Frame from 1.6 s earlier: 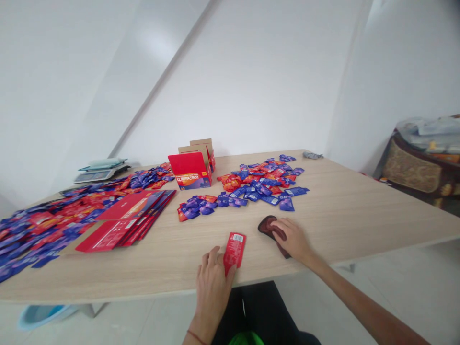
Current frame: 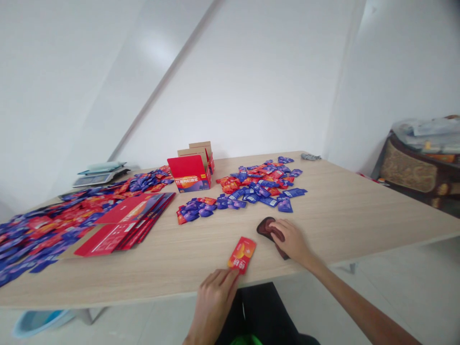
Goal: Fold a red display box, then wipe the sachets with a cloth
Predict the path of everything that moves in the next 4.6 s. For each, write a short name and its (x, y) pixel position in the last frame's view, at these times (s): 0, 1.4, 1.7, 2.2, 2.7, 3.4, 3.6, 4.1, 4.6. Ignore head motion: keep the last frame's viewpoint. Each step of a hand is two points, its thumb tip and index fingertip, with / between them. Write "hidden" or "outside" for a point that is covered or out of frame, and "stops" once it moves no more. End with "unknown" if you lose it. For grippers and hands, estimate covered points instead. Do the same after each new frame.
dark brown cloth: (272, 235) (236, 260) (237, 259) (245, 239) (240, 240) (237, 256) (240, 254) (242, 246) (245, 238)
red and orange sachet: (241, 256) (237, 264) (237, 264) (238, 260) (238, 261) (236, 266) (237, 265) (238, 262) (239, 258)
right hand: (274, 233)/(269, 229) (242, 255)/(233, 257) (242, 257)/(235, 259) (248, 237)/(242, 238) (245, 238)/(238, 237) (243, 256)/(235, 256) (245, 252)/(236, 253) (246, 244)/(240, 245) (249, 236)/(243, 236)

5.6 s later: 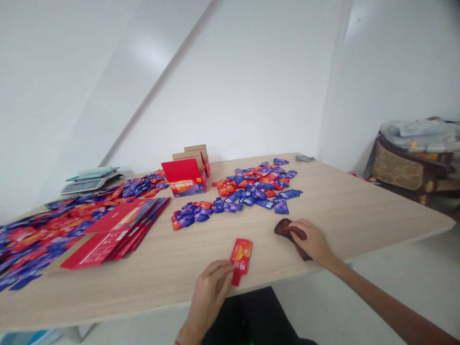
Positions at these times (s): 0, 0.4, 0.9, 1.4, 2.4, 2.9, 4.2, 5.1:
red and orange sachet: (241, 259) (243, 253) (248, 239) (237, 205) (238, 218) stops
left hand: (231, 274)/(237, 270) (242, 263)/(238, 243) (241, 249)/(245, 225) (232, 211)/(241, 194) (225, 193)/(231, 188) (235, 262)/(242, 242) (236, 267)/(243, 246) (235, 266)/(243, 246)

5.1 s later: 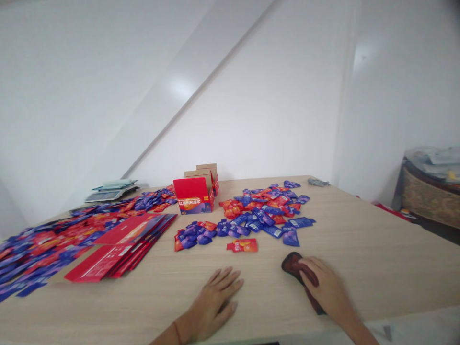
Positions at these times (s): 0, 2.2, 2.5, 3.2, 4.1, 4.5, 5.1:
dark brown cloth: (302, 275) hidden (295, 264) (301, 273) (302, 274) (302, 275) (251, 279)
red and orange sachet: hidden hidden (282, 195) (279, 248) (237, 298) stops

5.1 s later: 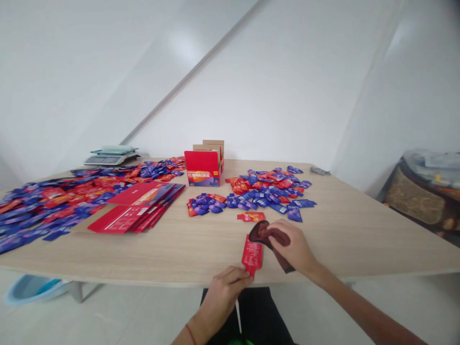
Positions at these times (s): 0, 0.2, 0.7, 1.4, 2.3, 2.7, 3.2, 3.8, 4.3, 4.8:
dark brown cloth: (270, 240) (249, 258) (251, 252) (258, 232) (249, 253) (253, 242) (264, 227) (281, 233) (280, 232) (273, 224)
red and orange sachet: (252, 254) (250, 259) (250, 263) (253, 254) (252, 265) (252, 257) (253, 252) (256, 247) (252, 240) (253, 244)
left hand: (249, 287)/(257, 282) (249, 287)/(256, 283) (246, 285)/(257, 281) (250, 285)/(258, 281) (247, 279)/(253, 281) (246, 280)/(253, 280) (246, 279)/(253, 280) (250, 259)/(250, 249) (245, 254)/(249, 251) (242, 269)/(253, 263)
right hand: (272, 237)/(266, 233) (255, 257)/(247, 256) (255, 253)/(248, 252) (260, 231)/(255, 228) (252, 256)/(247, 255) (255, 242)/(249, 241) (263, 224)/(260, 220) (281, 227)/(278, 225) (280, 228)/(279, 225) (272, 221)/(270, 217)

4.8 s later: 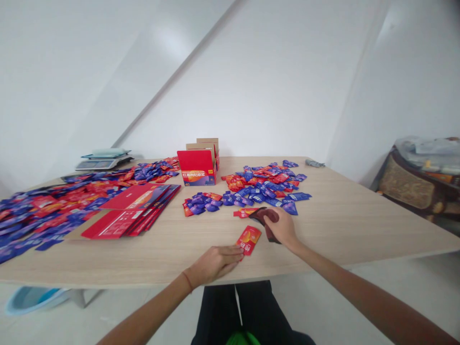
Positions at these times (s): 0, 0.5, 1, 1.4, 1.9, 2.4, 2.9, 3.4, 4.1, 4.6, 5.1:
dark brown cloth: (267, 219) (243, 241) (253, 227) (242, 240) (247, 232) (255, 223) (299, 232) stops
red and orange sachet: (248, 241) (244, 249) (245, 242) (243, 250) (245, 245) (247, 242) (249, 241) (251, 236) (261, 223) (259, 212) (258, 212)
left hand: (238, 266)/(249, 259) (237, 265)/(248, 261) (237, 266)/(248, 259) (238, 265)/(250, 261) (237, 266)/(249, 260) (237, 266)/(248, 259) (236, 265)/(247, 260) (252, 244)/(248, 231) (259, 234)/(261, 215) (254, 219)/(264, 204) (255, 216)/(265, 211)
right hand: (267, 216)/(265, 213) (245, 240)/(242, 238) (255, 223)/(251, 222) (244, 237)/(239, 236) (249, 230)/(246, 228) (258, 220)/(254, 219) (301, 229)/(295, 226) (303, 234)/(298, 229) stops

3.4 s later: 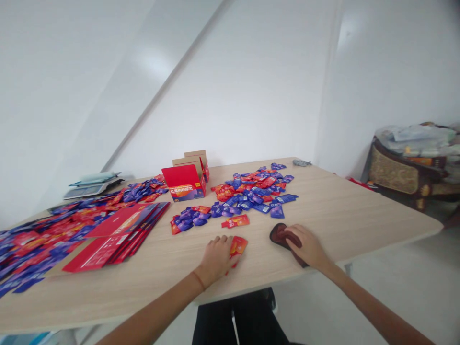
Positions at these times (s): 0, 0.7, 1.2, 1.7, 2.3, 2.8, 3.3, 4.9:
red and orange sachet: (237, 248) (248, 233) (248, 221) (247, 220) (236, 220) (225, 219) stops
left hand: (238, 256)/(234, 243) (245, 245)/(247, 225) (242, 229)/(251, 212) (243, 225)/(253, 219) (230, 221)/(246, 214) (268, 202)/(266, 198) (272, 199)/(270, 194) (244, 218)/(242, 217)

